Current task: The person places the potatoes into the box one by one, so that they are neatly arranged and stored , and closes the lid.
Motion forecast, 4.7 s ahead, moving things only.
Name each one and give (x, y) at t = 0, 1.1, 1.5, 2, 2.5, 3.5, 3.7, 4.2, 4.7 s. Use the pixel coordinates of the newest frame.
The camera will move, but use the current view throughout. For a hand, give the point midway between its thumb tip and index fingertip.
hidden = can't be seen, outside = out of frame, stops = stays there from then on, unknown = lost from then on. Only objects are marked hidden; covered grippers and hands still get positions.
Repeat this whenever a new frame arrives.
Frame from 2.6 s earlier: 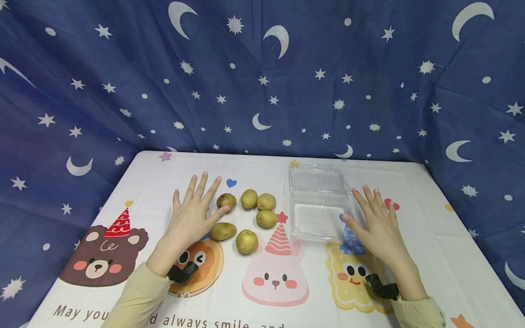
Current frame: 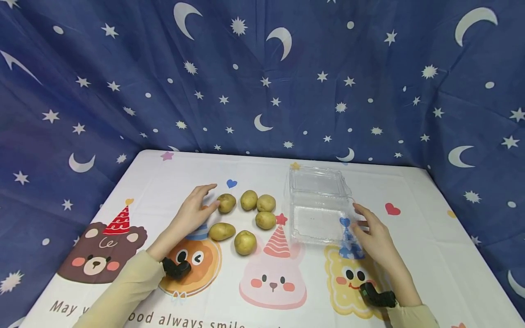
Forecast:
round brownish potato: (226, 202) (226, 202) (227, 202) (226, 203) (227, 203) (228, 203) (229, 202) (232, 198) (239, 195)
left hand: (217, 193) (226, 195) (228, 197) (229, 202) (229, 202) (230, 202) (231, 202) (233, 198) (241, 195)

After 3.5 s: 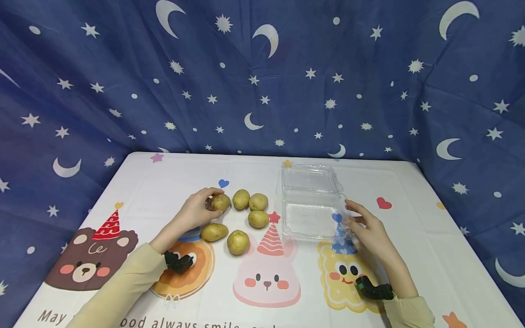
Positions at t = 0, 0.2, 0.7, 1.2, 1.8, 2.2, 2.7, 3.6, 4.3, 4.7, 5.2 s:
round brownish potato: (220, 203) (220, 202) (223, 198) (230, 195) (243, 197) (256, 197) (269, 195) (294, 193) (311, 200) (317, 201) (322, 202)
left hand: (222, 202) (223, 202) (225, 198) (232, 195) (245, 196) (256, 198) (270, 196) (295, 193) (313, 200) (319, 201) (324, 203)

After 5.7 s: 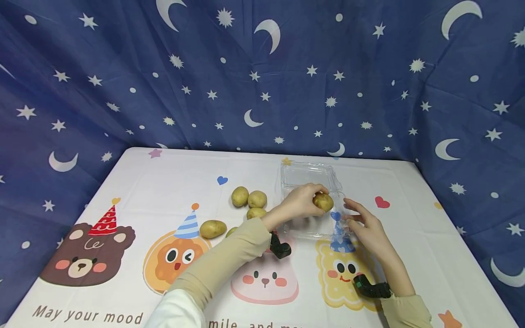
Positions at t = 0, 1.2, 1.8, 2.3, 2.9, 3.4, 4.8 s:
round brownish potato: (323, 202) (331, 208) (330, 210) stops
left hand: (324, 203) (332, 209) (331, 209) (326, 210) (328, 208) (326, 209) (314, 211)

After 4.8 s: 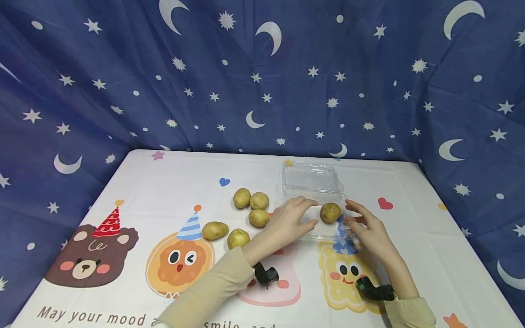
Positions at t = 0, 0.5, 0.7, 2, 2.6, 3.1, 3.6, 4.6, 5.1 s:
left hand: (316, 212) (302, 209) (296, 208) (249, 215) (233, 219) (225, 223) (221, 228) (217, 231) (216, 232)

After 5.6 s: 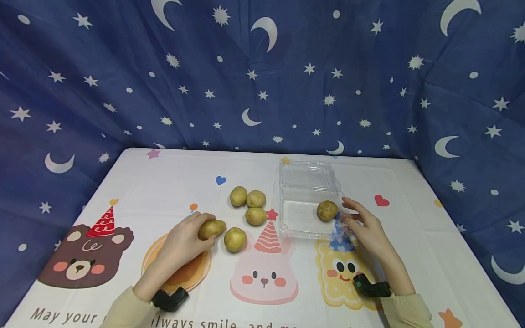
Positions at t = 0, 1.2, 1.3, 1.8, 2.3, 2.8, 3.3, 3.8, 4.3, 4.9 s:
oblong yellow potato: (212, 229) (231, 213) (234, 212) (244, 211) (255, 208) (267, 207) (283, 208) (297, 207) (307, 205) (314, 201)
left hand: (213, 229) (233, 213) (235, 213) (246, 211) (257, 208) (269, 208) (283, 209) (298, 208) (308, 205) (315, 202)

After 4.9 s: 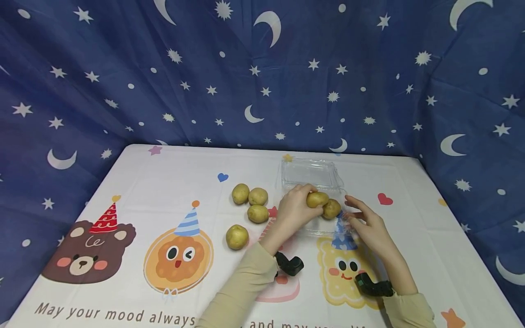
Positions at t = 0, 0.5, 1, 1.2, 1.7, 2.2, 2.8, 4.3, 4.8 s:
left hand: (318, 200) (318, 201) (317, 203) (316, 204) (314, 203) (314, 202) (315, 201) (312, 201) (299, 203)

